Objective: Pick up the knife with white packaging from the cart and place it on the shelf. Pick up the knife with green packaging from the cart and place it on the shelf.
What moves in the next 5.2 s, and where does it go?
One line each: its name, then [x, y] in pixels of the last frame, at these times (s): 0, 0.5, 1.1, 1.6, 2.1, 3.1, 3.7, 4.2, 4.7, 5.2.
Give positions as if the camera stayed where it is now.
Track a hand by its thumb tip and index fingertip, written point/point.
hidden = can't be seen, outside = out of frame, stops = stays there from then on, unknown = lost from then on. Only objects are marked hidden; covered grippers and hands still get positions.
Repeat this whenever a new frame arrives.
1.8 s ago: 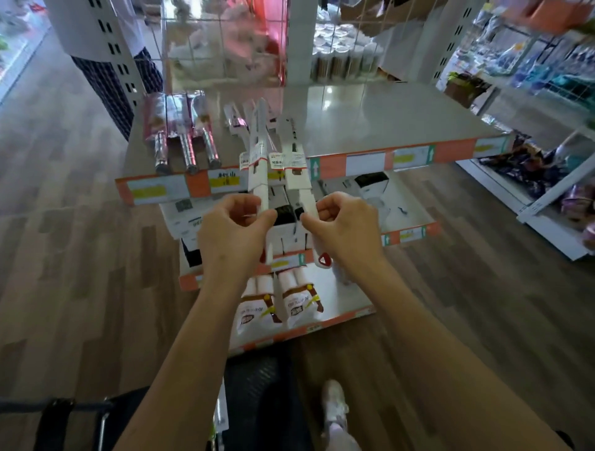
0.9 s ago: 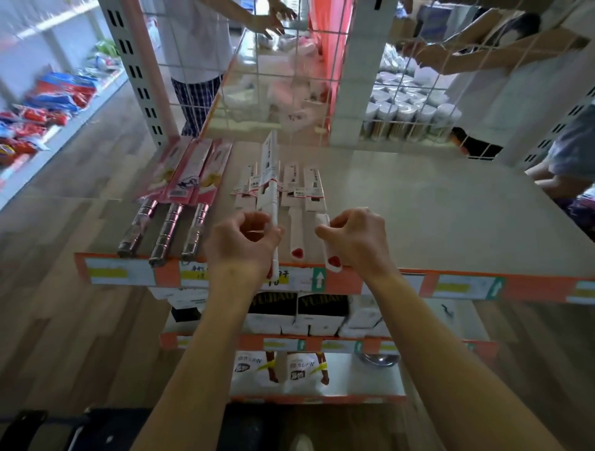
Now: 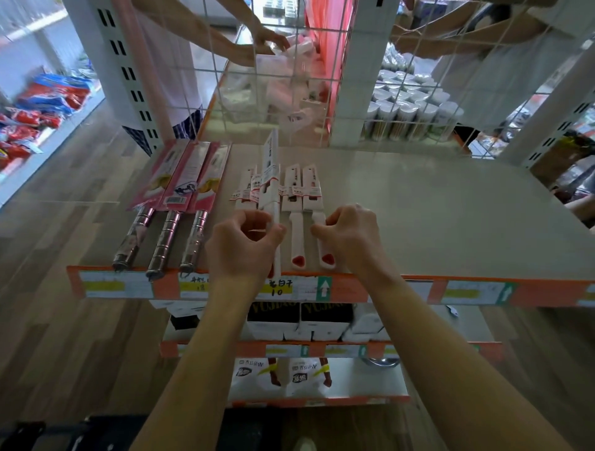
white packaged knife: [272, 203] [291, 204] [341, 217] [335, 213] [335, 217] [341, 195] [341, 195] [341, 195] hidden hidden
left hand: [281, 218]/[270, 211] [301, 222]/[290, 216] [309, 201]/[308, 201] [299, 203]/[302, 200] [301, 205]/[304, 204] [241, 225]/[241, 217] [170, 450]/[162, 379] outside outside outside
right hand: [312, 220]/[320, 230] [305, 197]/[314, 219] [341, 204]/[337, 221] [334, 199]/[333, 216] [328, 207]/[337, 211] [303, 214]/[307, 205] [236, 429]/[253, 386] outside outside outside

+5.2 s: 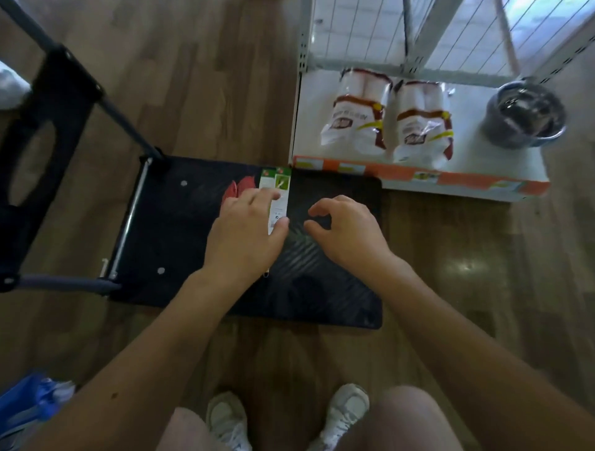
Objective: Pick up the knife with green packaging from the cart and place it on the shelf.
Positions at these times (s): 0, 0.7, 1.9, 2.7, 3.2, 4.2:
green packaged steel knife: [267, 184] [267, 184] [261, 253] outside hidden hidden
green packaged steel knife: [279, 212] [279, 212] [296, 240] [422, 68] hidden hidden
left hand: [284, 214]/[277, 187] [268, 245]/[263, 233] [276, 255]/[273, 262] [370, 122]/[370, 121] unknown
right hand: [303, 216]/[306, 202] [270, 244]/[278, 246] [295, 260]/[302, 266] [379, 155]/[397, 164] unknown

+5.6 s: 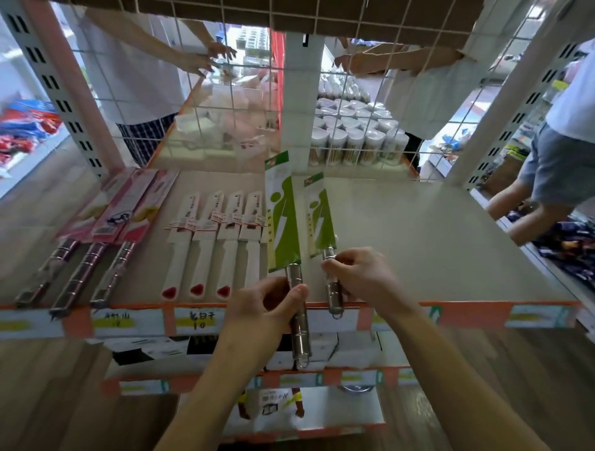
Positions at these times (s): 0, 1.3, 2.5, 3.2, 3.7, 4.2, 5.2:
green packaged steel knife: [286, 253] [341, 237] [342, 235] [339, 234] [340, 225] stops
left hand: [304, 277]/[305, 282] [358, 252]/[346, 244] [335, 261]/[328, 243] [334, 261]/[327, 249] [311, 267]/[305, 250] outside unknown
right hand: [322, 257]/[324, 270] [340, 232]/[343, 240] [346, 229]/[346, 240] [344, 230]/[344, 236] [326, 241]/[325, 237] outside unknown

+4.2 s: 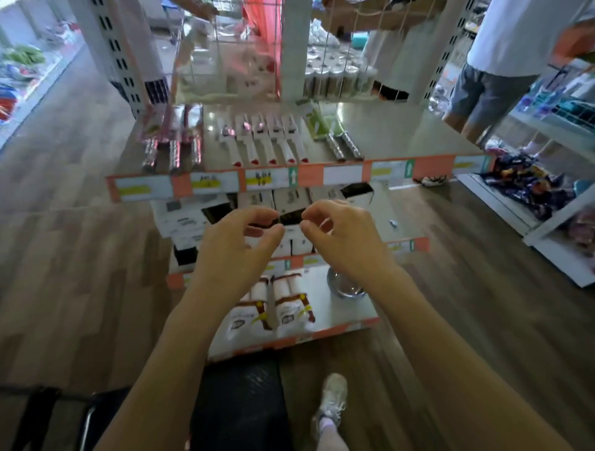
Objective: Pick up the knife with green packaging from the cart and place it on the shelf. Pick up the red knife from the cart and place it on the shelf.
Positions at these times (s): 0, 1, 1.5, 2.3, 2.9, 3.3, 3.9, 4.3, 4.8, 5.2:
left hand: [281, 219]/[279, 205] outside outside outside outside outside outside outside outside outside
right hand: [299, 217]/[299, 215] outside outside outside/[180, 448] outside outside/[194, 445] [186, 450]/outside [188, 450]/[187, 450] [203, 444]/[201, 444] [212, 450]/[211, 436]

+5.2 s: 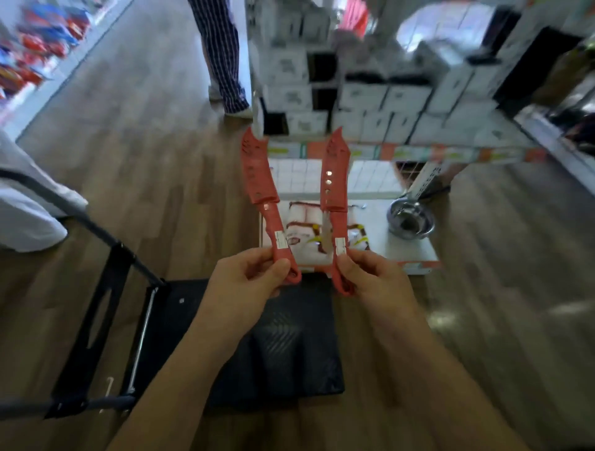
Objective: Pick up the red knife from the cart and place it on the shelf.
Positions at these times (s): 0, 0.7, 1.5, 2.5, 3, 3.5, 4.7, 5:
red sheathed knife: [267, 205] hidden outside outside outside outside outside outside
red sheathed knife: [337, 210] hidden outside outside outside outside outside outside
left hand: [289, 257]/[293, 250] outside outside outside outside outside outside outside
right hand: [334, 252]/[327, 247] outside outside outside outside outside outside outside

